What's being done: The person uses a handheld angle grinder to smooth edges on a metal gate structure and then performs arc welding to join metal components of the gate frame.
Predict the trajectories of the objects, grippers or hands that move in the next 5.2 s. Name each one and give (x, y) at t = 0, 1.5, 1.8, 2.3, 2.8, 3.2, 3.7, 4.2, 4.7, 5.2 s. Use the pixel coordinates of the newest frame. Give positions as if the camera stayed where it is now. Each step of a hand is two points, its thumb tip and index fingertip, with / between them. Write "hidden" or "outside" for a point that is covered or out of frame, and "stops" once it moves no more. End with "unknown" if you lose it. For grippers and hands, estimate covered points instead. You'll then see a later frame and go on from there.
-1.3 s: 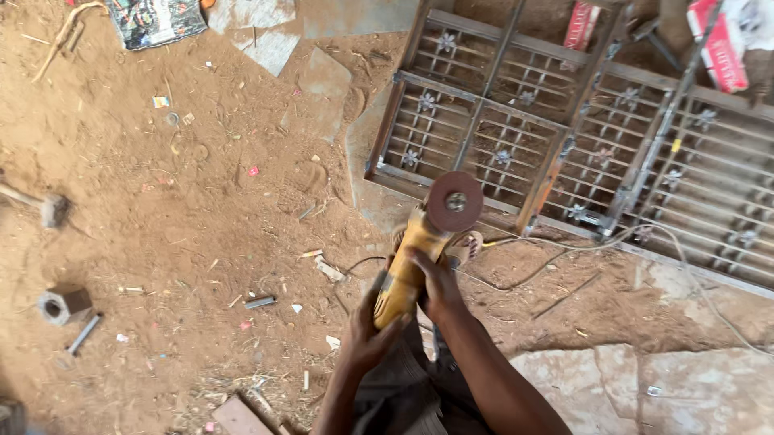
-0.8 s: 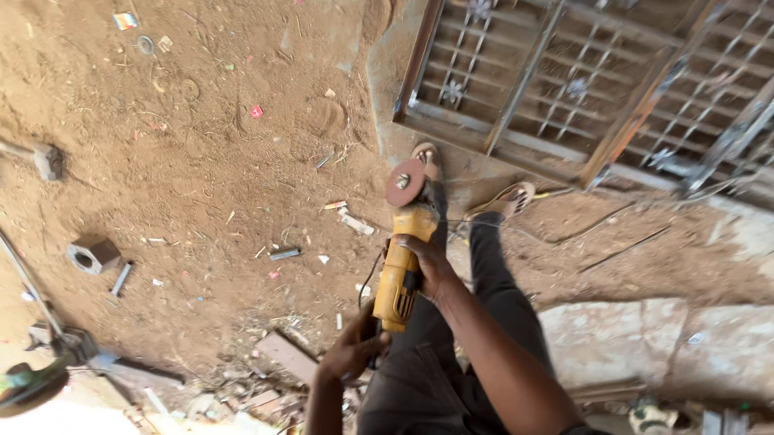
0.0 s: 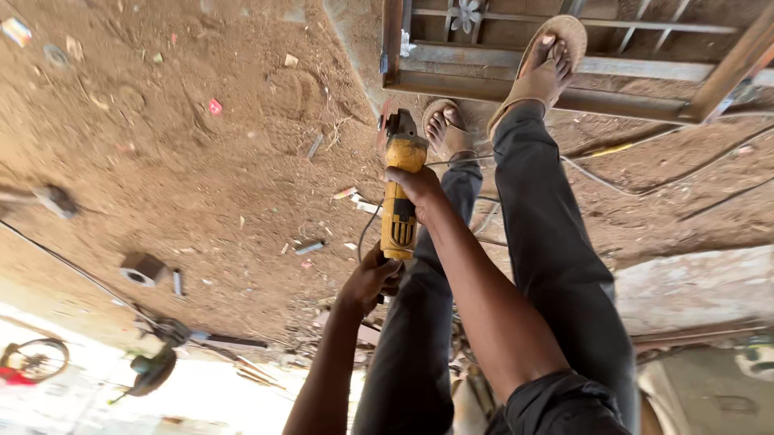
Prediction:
yellow angle grinder: (403, 184) (410, 120) (410, 117) (411, 112) (411, 114) (413, 111) (413, 106) (412, 120) (414, 115) (415, 107)
left hand: (403, 260)/(404, 249) (432, 166)/(397, 149) (430, 163)/(397, 150) (429, 161)/(399, 147) (425, 168)/(397, 150) (432, 164)/(399, 149) (432, 156)/(399, 142) (430, 170)/(398, 154) (431, 166)/(397, 149) (435, 159)/(399, 143)
right hand: (385, 177)/(388, 175) (391, 133)/(413, 131) (391, 131)/(415, 127) (391, 124)/(410, 124) (391, 127)/(411, 126) (392, 125)/(419, 125) (392, 120)/(420, 118) (393, 132)/(419, 132) (392, 125)/(410, 124) (394, 118)/(417, 116)

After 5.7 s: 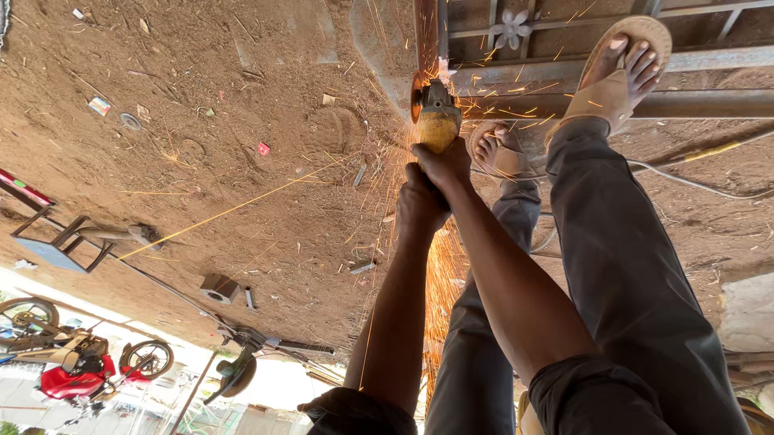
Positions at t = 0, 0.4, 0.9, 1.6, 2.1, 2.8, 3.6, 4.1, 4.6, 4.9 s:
yellow angle grinder: (437, 134) (435, 125) (436, 125) (436, 124) (436, 125) (434, 127) (432, 121) (433, 125) (446, 161) (440, 156)
left hand: (459, 188)/(419, 175) (459, 177)/(420, 167) (463, 180)/(417, 168) (461, 182)/(415, 170) (460, 183)/(414, 169) (457, 182)/(414, 168) (448, 184)/(408, 170) (443, 180)/(409, 167) (466, 210)/(432, 200) (461, 204)/(429, 197)
right hand: (414, 147)/(433, 141) (416, 137)/(436, 134) (415, 135)/(430, 131) (415, 138)/(433, 139) (414, 138)/(431, 136) (414, 140)/(426, 141) (412, 137)/(425, 142) (413, 135)/(421, 136) (428, 174)/(442, 171) (423, 168)/(431, 164)

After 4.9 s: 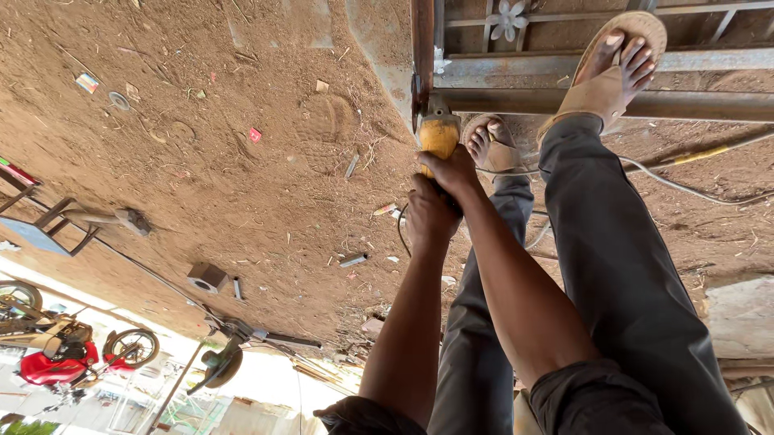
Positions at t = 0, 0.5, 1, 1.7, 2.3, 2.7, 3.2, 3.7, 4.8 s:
yellow angle grinder: (438, 144) (435, 135) (433, 132) (438, 132) (436, 114) stops
left hand: (457, 194)/(424, 186) (455, 192)/(423, 181) (450, 184)/(419, 176) (453, 186)/(421, 177) (458, 170)/(420, 161) (458, 174)/(413, 161) (455, 173)/(411, 157) (453, 171)/(410, 154) (446, 177)/(404, 157)
right hand: (420, 157)/(429, 152) (417, 150)/(430, 146) (413, 144)/(440, 142) (418, 144)/(434, 144) (417, 127)/(431, 128) (418, 124)/(436, 128) (415, 129)/(429, 130) (413, 123)/(440, 126) (412, 121)/(443, 123)

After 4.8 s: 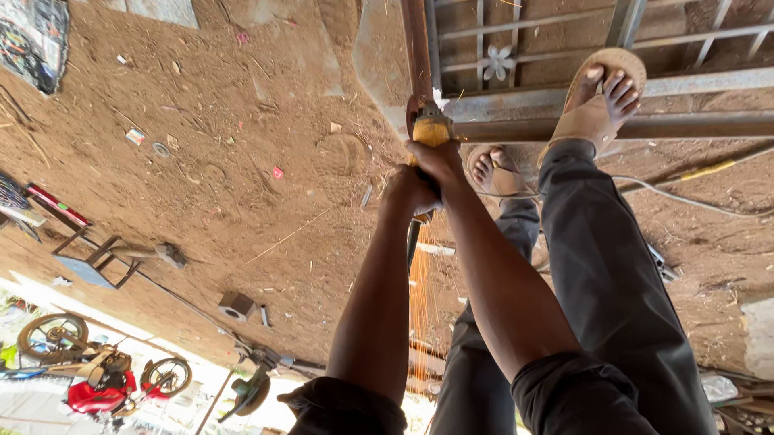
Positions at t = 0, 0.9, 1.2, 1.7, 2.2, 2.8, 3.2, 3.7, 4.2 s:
yellow angle grinder: (431, 137) (430, 157) (429, 145) (431, 144) (433, 139) (432, 147) (465, 148) (432, 118) (416, 10)
left hand: (439, 193)/(400, 176) (446, 209)/(412, 200) (449, 191)/(414, 188) (442, 199)/(409, 187) (449, 197)/(413, 183) (441, 197)/(413, 186) (469, 212)/(439, 191) (445, 186)/(402, 161) (437, 74)/(392, 58)
right hand: (409, 142)/(439, 143) (412, 164)/(450, 156) (414, 153)/(425, 152) (413, 150)/(426, 148) (415, 146)/(428, 148) (416, 154)/(430, 149) (446, 156)/(473, 140) (409, 139)/(439, 110) (392, 33)/(428, 2)

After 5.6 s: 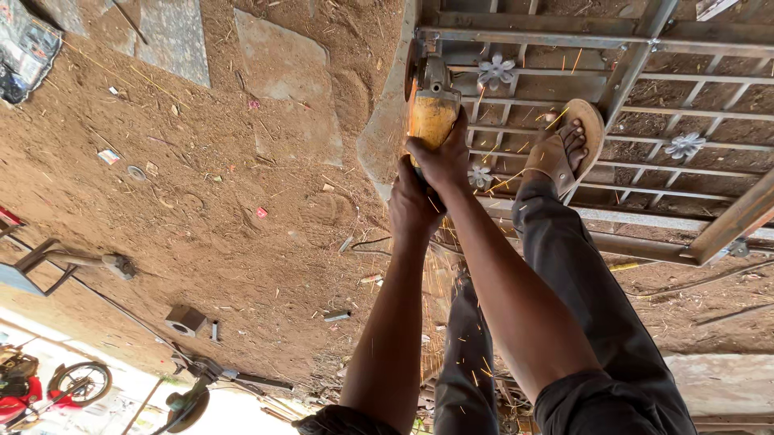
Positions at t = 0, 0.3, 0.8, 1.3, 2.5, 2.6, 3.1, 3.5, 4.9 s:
yellow angle grinder: (431, 124) (436, 111) (437, 96) (437, 111) (437, 115) (437, 114) (435, 106) (438, 103) (430, 114)
left hand: (443, 179)/(408, 160) (451, 165)/(420, 157) (453, 158)/(424, 149) (454, 173)/(421, 165) (452, 177)/(422, 170) (452, 175)/(423, 169) (449, 168)/(420, 162) (453, 164)/(421, 160) (444, 171)/(415, 168)
right hand: (412, 140)/(457, 104) (416, 128)/(459, 92) (418, 116)/(461, 77) (416, 132)/(461, 96) (417, 136)/(460, 99) (415, 135)/(462, 97) (415, 125)/(459, 89) (418, 122)/(465, 89) (413, 134)/(451, 111)

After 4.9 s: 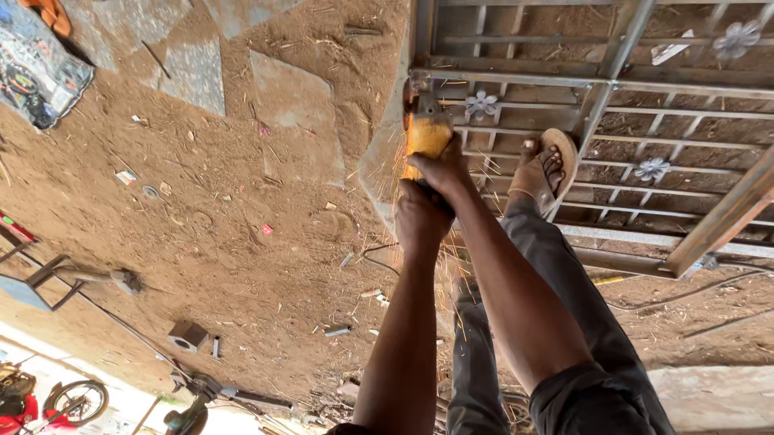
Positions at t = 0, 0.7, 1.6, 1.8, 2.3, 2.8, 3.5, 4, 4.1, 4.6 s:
yellow angle grinder: (427, 143) (419, 184) outside outside outside outside outside outside outside outside
left hand: (440, 195)/(413, 191) (432, 224)/(406, 219) (467, 73)/(408, 38) (475, 18)/(430, 8) outside outside outside outside outside outside
right hand: (412, 159)/(446, 138) (399, 193)/(436, 179) (402, 26)/outside outside outside outside outside outside outside outside

